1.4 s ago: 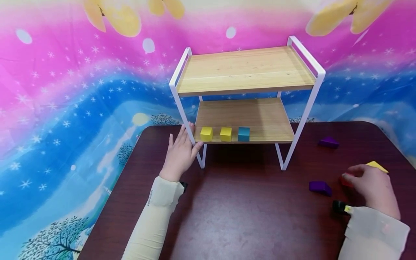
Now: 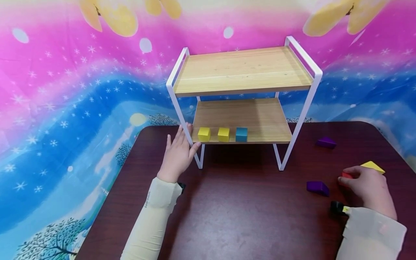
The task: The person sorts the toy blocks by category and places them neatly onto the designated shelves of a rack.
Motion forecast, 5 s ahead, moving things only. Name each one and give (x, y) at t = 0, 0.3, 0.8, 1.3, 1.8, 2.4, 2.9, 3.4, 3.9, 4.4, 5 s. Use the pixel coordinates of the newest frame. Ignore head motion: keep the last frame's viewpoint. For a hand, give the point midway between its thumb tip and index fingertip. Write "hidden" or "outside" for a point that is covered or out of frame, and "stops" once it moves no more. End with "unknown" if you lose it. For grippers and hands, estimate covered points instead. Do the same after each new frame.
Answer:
red cube block: (347, 177) (349, 176) (349, 172) (345, 167) (339, 165) (328, 162) (321, 161) (316, 159) (312, 157) (306, 156) (300, 157)
right hand: (350, 177) (351, 176) (350, 172) (345, 167) (337, 164) (327, 163) (319, 162) (312, 159) (309, 157) (303, 156) (297, 157)

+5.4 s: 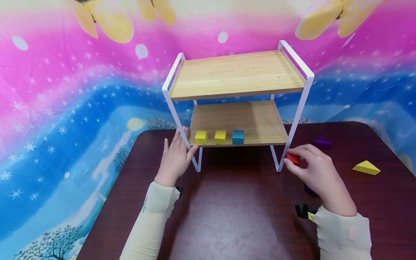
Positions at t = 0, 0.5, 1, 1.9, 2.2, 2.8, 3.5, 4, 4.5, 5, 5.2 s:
red cube block: (293, 158) (284, 157) (280, 155) (275, 147) (271, 143) (265, 138) (260, 134) stops
right hand: (289, 158) (281, 157) (276, 156) (270, 147) (268, 142) (262, 137) (257, 133) stops

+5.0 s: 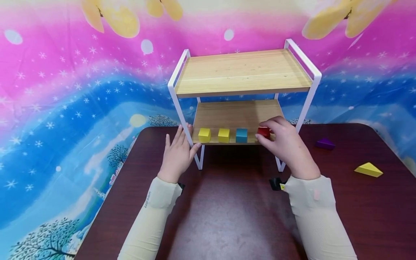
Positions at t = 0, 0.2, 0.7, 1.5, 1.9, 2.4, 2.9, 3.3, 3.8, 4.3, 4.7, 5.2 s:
right hand: (261, 132) (263, 130) (269, 134) (281, 144) (289, 146) (298, 152) (307, 158) (309, 163) (313, 171) (315, 181) (317, 185) (320, 188)

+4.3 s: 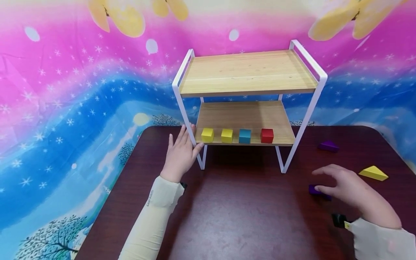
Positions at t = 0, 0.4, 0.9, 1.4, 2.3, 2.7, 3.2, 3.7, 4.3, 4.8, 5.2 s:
purple triangular block: (318, 191) (318, 191) (318, 191) (318, 189) (319, 190) (319, 190) (317, 189) (316, 188) (314, 186) (310, 184) (304, 183)
right hand: (318, 183) (320, 187) (323, 190) (323, 191) (323, 192) (322, 191) (321, 190) (320, 189) (316, 187) (311, 186) (305, 185)

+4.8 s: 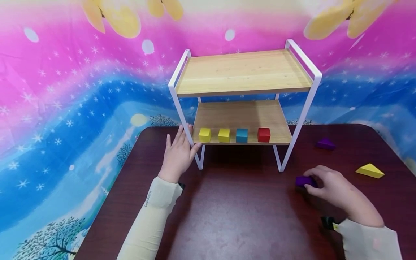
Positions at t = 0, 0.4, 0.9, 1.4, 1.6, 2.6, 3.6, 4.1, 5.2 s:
purple triangular block: (306, 182) (300, 181) (296, 180) (293, 174) (293, 173) (280, 163) (265, 154) (261, 149) (253, 133)
right hand: (308, 184) (302, 183) (298, 182) (295, 176) (294, 175) (282, 164) (269, 156) (263, 150) (254, 135)

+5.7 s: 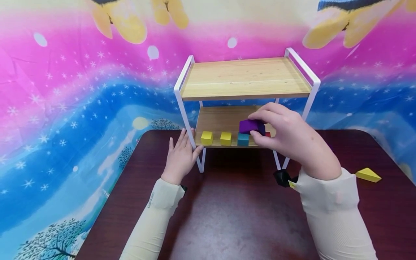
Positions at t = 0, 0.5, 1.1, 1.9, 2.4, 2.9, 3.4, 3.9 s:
purple triangular block: (251, 127) (248, 120) (246, 108) (236, 93) (229, 85) (223, 79) (212, 82) (202, 83)
right hand: (252, 128) (249, 121) (247, 108) (239, 92) (230, 84) (225, 78) (213, 80) (202, 80)

